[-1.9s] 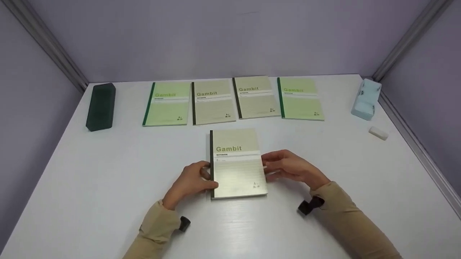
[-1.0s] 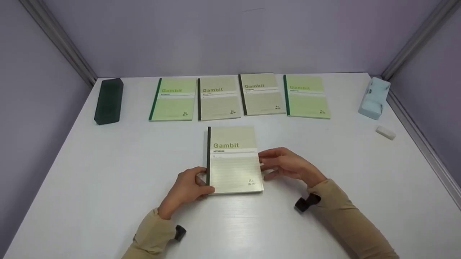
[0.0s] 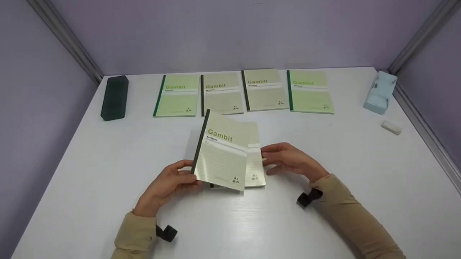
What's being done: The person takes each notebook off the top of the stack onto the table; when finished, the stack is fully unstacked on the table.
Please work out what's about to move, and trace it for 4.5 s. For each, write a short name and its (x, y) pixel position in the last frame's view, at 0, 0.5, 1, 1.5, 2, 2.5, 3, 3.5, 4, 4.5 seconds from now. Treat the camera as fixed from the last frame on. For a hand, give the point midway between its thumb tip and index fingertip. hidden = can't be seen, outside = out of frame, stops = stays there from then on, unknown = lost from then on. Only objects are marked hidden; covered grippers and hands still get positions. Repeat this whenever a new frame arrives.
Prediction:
beige Gambit notebook with black spine: (223, 152) (192, 134) (171, 144) (164, 152) stops
left hand: (199, 170) (172, 157) (149, 165) (140, 174) (138, 176) (141, 171) (212, 164) (214, 164) stops
right hand: (261, 153) (260, 153) (260, 153) (261, 153) (261, 153) (260, 153) (260, 156) (261, 160) (264, 161) (265, 164)

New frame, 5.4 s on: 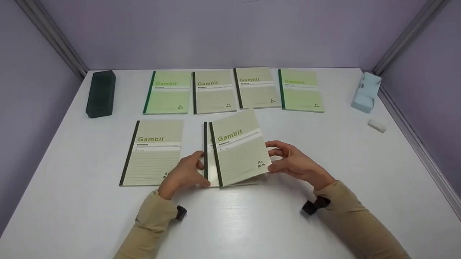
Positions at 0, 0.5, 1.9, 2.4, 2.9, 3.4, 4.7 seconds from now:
beige Gambit notebook with black spine: (240, 147) (249, 143) (282, 138) stops
beige Gambit notebook with black spine: (230, 153) (230, 153) (230, 153) (230, 153) (230, 153) (230, 153) (236, 146)
right hand: (265, 156) (276, 147) (307, 151) (306, 145) (265, 159) (255, 166) (259, 153)

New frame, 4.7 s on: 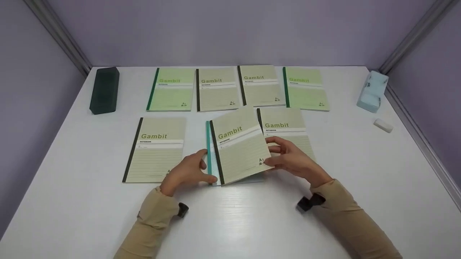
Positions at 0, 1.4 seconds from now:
beige Gambit notebook with black spine: (240, 145) (339, 122)
right hand: (263, 152) (363, 134)

